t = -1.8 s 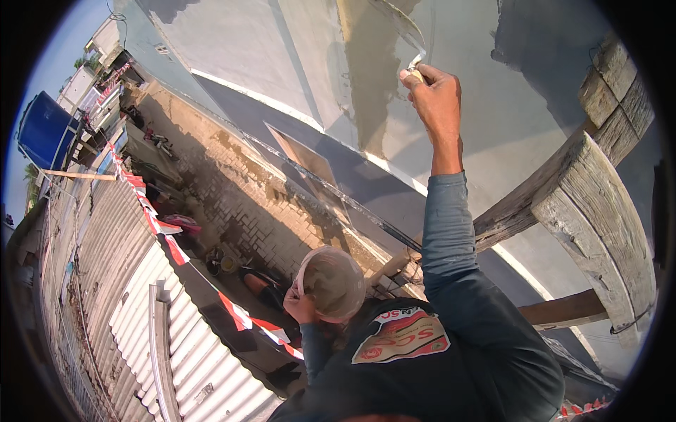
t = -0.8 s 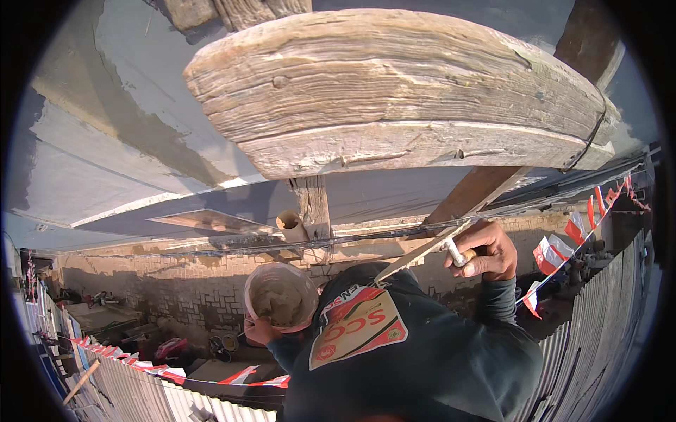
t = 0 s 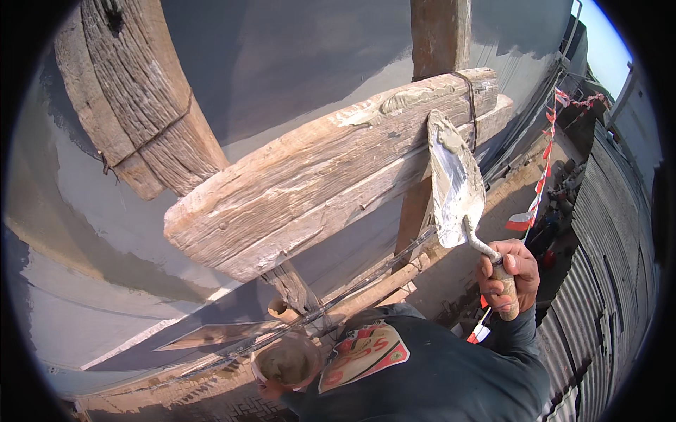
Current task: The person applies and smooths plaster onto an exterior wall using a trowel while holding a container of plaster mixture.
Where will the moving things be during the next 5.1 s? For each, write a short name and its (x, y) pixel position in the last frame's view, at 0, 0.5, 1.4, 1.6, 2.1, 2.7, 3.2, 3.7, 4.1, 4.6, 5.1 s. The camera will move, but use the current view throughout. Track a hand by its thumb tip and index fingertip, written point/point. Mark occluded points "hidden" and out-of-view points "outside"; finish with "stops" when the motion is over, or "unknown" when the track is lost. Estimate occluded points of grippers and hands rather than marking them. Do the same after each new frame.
steel trowel with wooden handle: (463, 206) (424, 127) (510, 123) (489, 133) (516, 219) (506, 104) (466, 113) (506, 116) (447, 83) (457, 231) (281, 220)
left hand: (263, 377)/(263, 378) (258, 379)/(260, 378) (262, 381)/(267, 382) (261, 382)/(267, 385) (269, 383)/(267, 382) (270, 377)/(270, 376) (268, 377)/(270, 378) (270, 382)/(273, 381) (274, 380)/(275, 380) (284, 383)/(283, 380) (288, 386)/(285, 384)
right hand: (511, 254)/(487, 268) (432, 204)/(450, 172) (550, 190)/(554, 162) (536, 193)/(532, 151) (530, 263)/(523, 215) (554, 174)/(553, 134) (530, 171)/(522, 132) (543, 182)/(545, 146) (534, 142)/(518, 102) (499, 255)/(487, 231) (331, 241)/(332, 240)

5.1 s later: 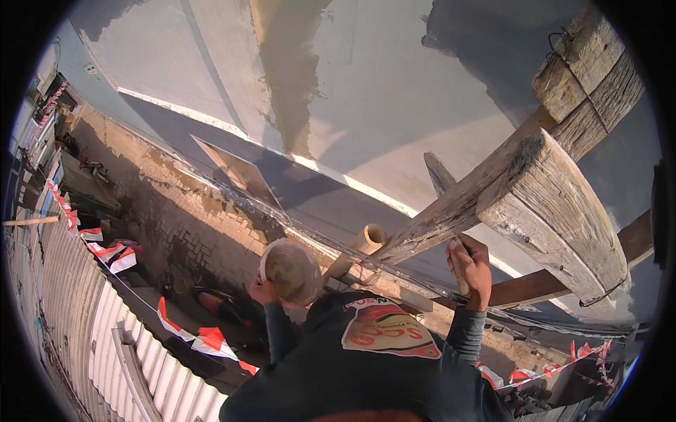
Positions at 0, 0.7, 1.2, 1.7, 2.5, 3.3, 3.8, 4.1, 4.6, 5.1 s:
steel trowel with wooden handle: (445, 190) (349, 118) (351, 99) (344, 99) (344, 182) (302, 209) (315, 206) (329, 138) (326, 133) (325, 119)
pink plastic tub of plaster: (290, 272) (283, 285) (287, 287) (290, 290) (290, 278) (300, 229) (297, 229) (295, 236) (289, 270) (291, 288)
left hand: (264, 275)/(263, 271) (258, 290)/(256, 284) (259, 296)/(259, 289) (270, 304)/(263, 293) (265, 287)/(262, 277) (277, 239)/(276, 232) (265, 232)/(265, 225) (270, 247)/(267, 235) (264, 277)/(261, 271) (264, 296)/(263, 291)
right hand: (454, 244)/(451, 244) (357, 139)/(361, 148) (351, 133)/(361, 143) (346, 127)/(351, 140) (369, 194)/(379, 198) (326, 221)/(325, 213) (348, 217)/(342, 206) (343, 171)/(344, 168) (336, 161)/(340, 160) (334, 149)/(339, 152)

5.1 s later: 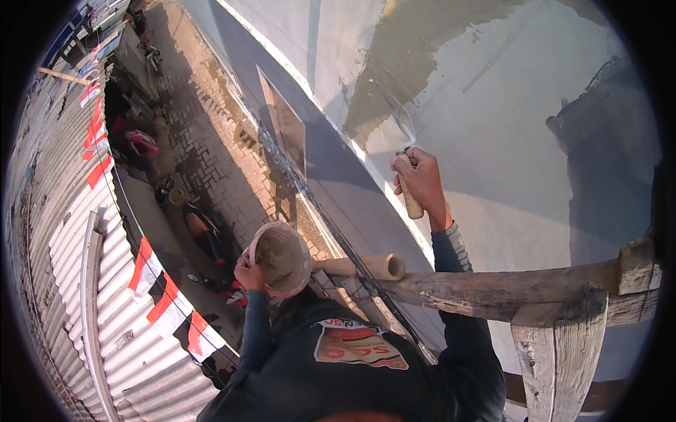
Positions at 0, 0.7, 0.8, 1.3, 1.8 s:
steel trowel with wooden handle: (402, 124) (416, 106) (393, 131) (459, 40) (387, 145)
right hand: (396, 158)/(398, 163) (406, 140)/(408, 147) (388, 155)/(391, 161) (437, 84)/(436, 96) (380, 169)/(385, 173)

